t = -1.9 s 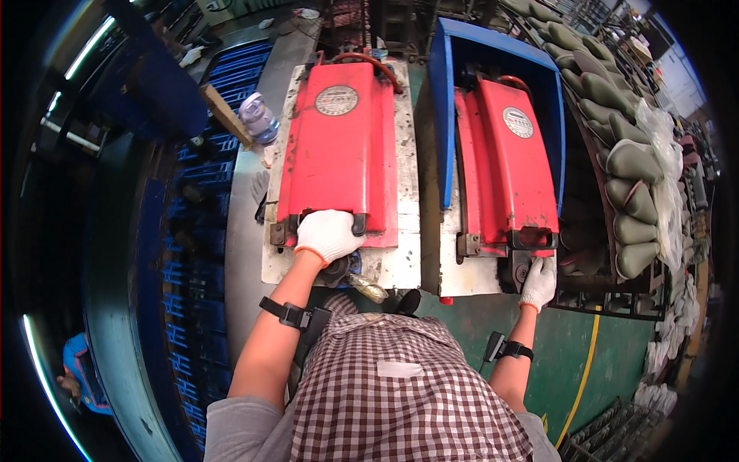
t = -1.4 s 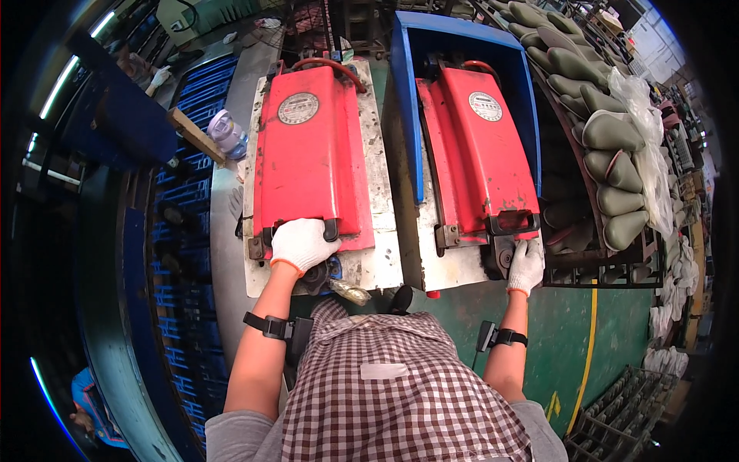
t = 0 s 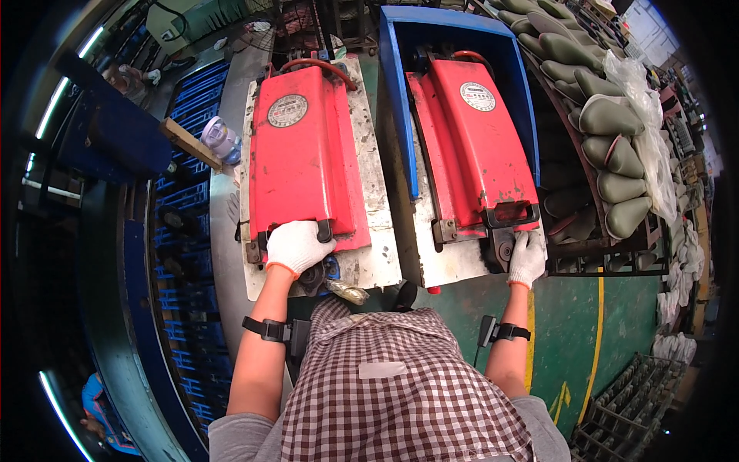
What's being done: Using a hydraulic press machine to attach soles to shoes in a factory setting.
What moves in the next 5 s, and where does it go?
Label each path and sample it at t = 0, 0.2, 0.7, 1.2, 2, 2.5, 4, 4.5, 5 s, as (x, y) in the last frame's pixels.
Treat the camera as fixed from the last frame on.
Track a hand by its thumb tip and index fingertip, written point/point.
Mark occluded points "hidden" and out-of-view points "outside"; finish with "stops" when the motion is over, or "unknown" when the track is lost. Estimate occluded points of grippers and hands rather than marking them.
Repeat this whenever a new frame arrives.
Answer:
left hand: (334, 242)/(316, 242) (332, 241)/(316, 241) (334, 242)/(316, 241) (333, 242)/(315, 241) (333, 242)/(313, 242) (328, 247)/(310, 247) (318, 252)/(307, 250) stops
right hand: (525, 231)/(526, 235) (526, 231)/(527, 235) (526, 231)/(527, 236) (526, 231)/(527, 235) (526, 231)/(527, 236) (524, 238)/(525, 242) stops

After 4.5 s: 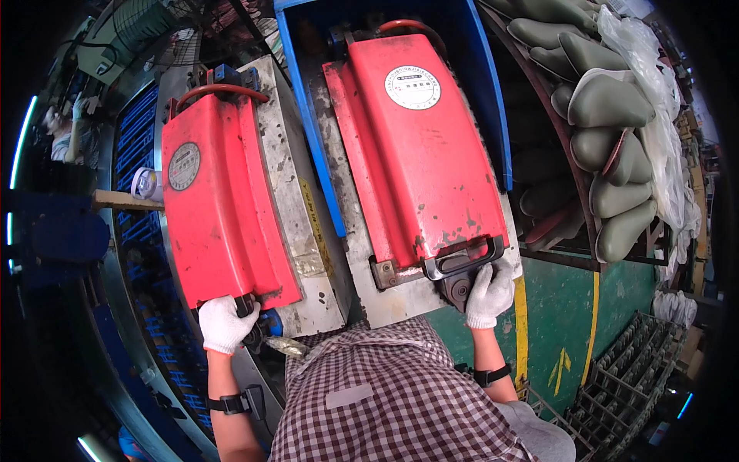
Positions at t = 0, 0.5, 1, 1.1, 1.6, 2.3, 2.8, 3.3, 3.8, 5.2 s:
red press lid with black handle: (214, 208) (217, 209) (209, 214) (204, 220) (195, 234) (113, 324) (91, 323) (91, 323) (91, 323) hidden
tape-wrapped locking lever: (285, 345) (285, 345) (285, 345) (285, 345) (271, 351) (249, 362) stops
tape-wrapped locking lever: (497, 280) (497, 279) (497, 274) (489, 295) stops
black shoe on green last: hidden hidden hidden hidden hidden (211, 266) (214, 305) (206, 377) (183, 346) (158, 336)
left hand: (255, 303)/(244, 306) (256, 303)/(244, 307) (263, 299)/(246, 301) (266, 300)/(249, 298) (275, 301)/(257, 291) (121, 303)/(86, 273) (160, 330)/(155, 306) (175, 358)/(180, 330) (182, 352)/(189, 331) (213, 411)/(215, 404)
right hand: (488, 264)/(495, 260) (487, 263)/(490, 263) (485, 263)/(487, 259) (422, 284)/(422, 277) (262, 355)/(278, 361) (225, 262)/(229, 221) (271, 289)/(254, 267) (281, 346)/(256, 332) (214, 360)/(198, 335) (252, 320)/(256, 319)

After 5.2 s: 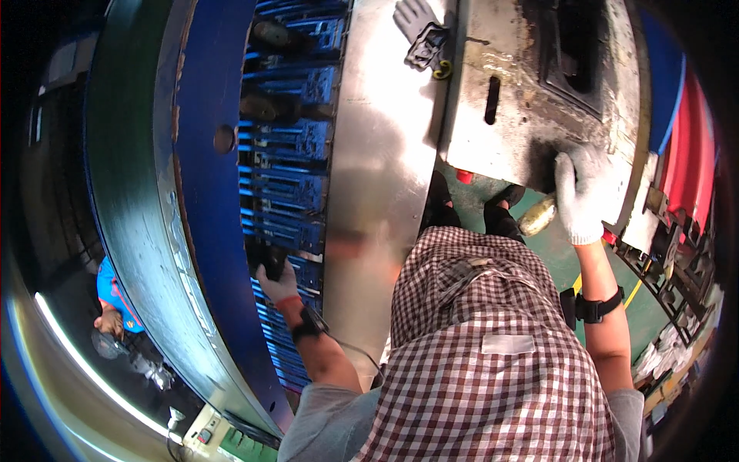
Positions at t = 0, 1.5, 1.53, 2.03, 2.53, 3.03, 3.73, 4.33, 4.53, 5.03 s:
red press lid with black handle: hidden hidden hidden (603, 28) (577, 22) (588, 25) stops
red press lid with black handle: (689, 156) (689, 156) (689, 156) (689, 156) (689, 156) (689, 156) (671, 123) hidden hidden hidden
tape-wrapped locking lever: (538, 215) (538, 215) (538, 215) (535, 211) (574, 233) (597, 217) stops
tape-wrapped locking lever: (669, 262) (669, 262) (669, 262) (669, 262) (669, 262) (669, 262) (642, 259) (653, 269) stops
black shoe on green last: hidden hidden hidden hidden hidden hidden hidden (669, 142) (684, 164) (661, 239)
right hand: (563, 157)/(566, 159) (593, 162)/(592, 150) (589, 179)/(587, 170) (525, 214)/(496, 190) (571, 213)/(545, 207) (656, 237)/(658, 230) (635, 265)/(633, 267) (666, 151)/(681, 138) (694, 185)/(686, 161) (651, 272)/(643, 212)

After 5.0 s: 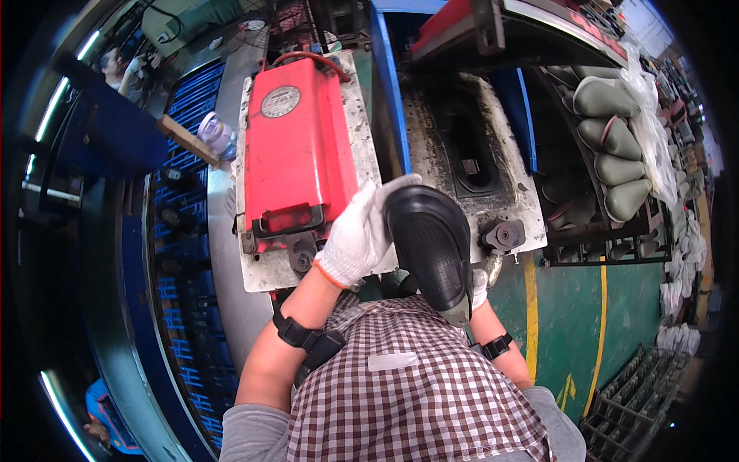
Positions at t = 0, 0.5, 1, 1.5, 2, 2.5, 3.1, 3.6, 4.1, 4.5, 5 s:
black shoe on green last: (431, 248) (394, 275) (375, 285) (361, 278) (309, 269) (269, 282) (223, 293) (223, 301) (223, 305) (222, 312) (217, 311)
left hand: (369, 177)/(414, 178) (339, 229)/(371, 218) (314, 237)/(331, 226) (283, 228)/(314, 219) (230, 229)/(250, 213) (206, 258)/(217, 249) (197, 291)/(220, 272) (205, 294)/(221, 281) (210, 299)/(226, 285) (209, 303)/(230, 293) (213, 303)/(220, 294)
right hand: (473, 278)/(443, 234) (453, 288)/(417, 264) (442, 293)/(408, 270) (434, 266)/(405, 265) (362, 244)/(313, 270) (300, 260)/(264, 288) (233, 275)/(235, 286) (231, 282)/(234, 297) (231, 301)/(235, 291) (241, 312)/(244, 314) (251, 311)/(245, 306)

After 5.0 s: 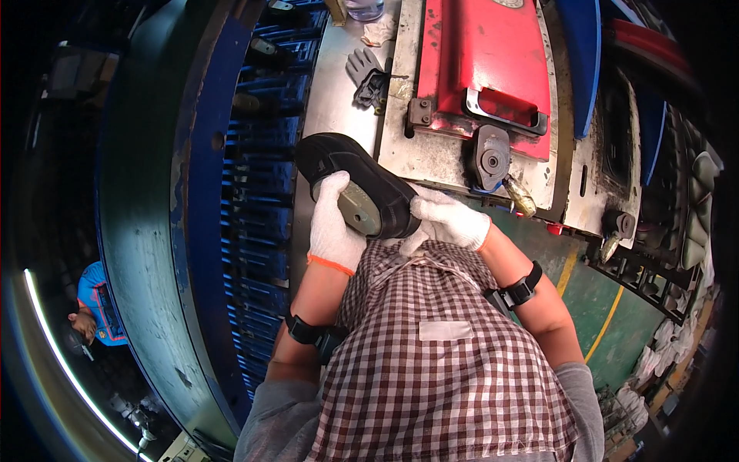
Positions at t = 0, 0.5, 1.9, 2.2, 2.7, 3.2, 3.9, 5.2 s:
black shoe on green last: (356, 185) (355, 182) (350, 176) (338, 169) (272, 166) (245, 145) stops
left hand: (341, 172)/(349, 163) (345, 172)/(350, 167) (337, 167)/(344, 164) (334, 169)/(332, 163) (264, 156)/(265, 161) (256, 157)/(228, 165) (322, 211)/(292, 201) (241, 281)/(245, 301)
right hand: (415, 199)/(381, 188) (412, 231)/(390, 187) (408, 221)/(398, 177) (406, 216)/(399, 174) (510, 191)/(516, 169) (509, 192)/(518, 173) (501, 190)/(507, 182) (512, 189)/(515, 183)

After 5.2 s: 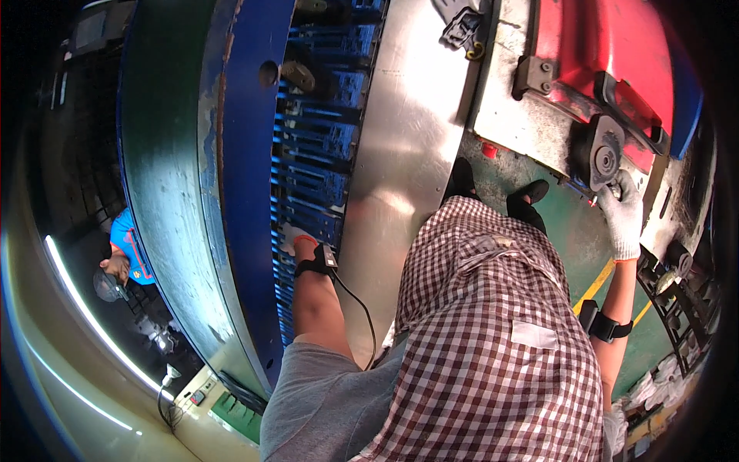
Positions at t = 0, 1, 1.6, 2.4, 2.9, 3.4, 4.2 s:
tape-wrapped locking lever: (618, 193) (613, 192) (615, 197) (648, 224) (670, 247) (670, 247) hidden
black shoe on green last: hidden (295, 220) (302, 215) (627, 146) (710, 178) (706, 148) hidden
left hand: (287, 219)/(289, 239) (313, 194)/(314, 200) (291, 217)/(300, 207) (608, 221)/(601, 122) unknown
right hand: (601, 187)/(604, 181) (598, 187)/(605, 185) (605, 186)/(611, 178) (635, 215)/(644, 186) (697, 212)/(715, 197) (688, 171)/(705, 159) (653, 273)/(645, 271)

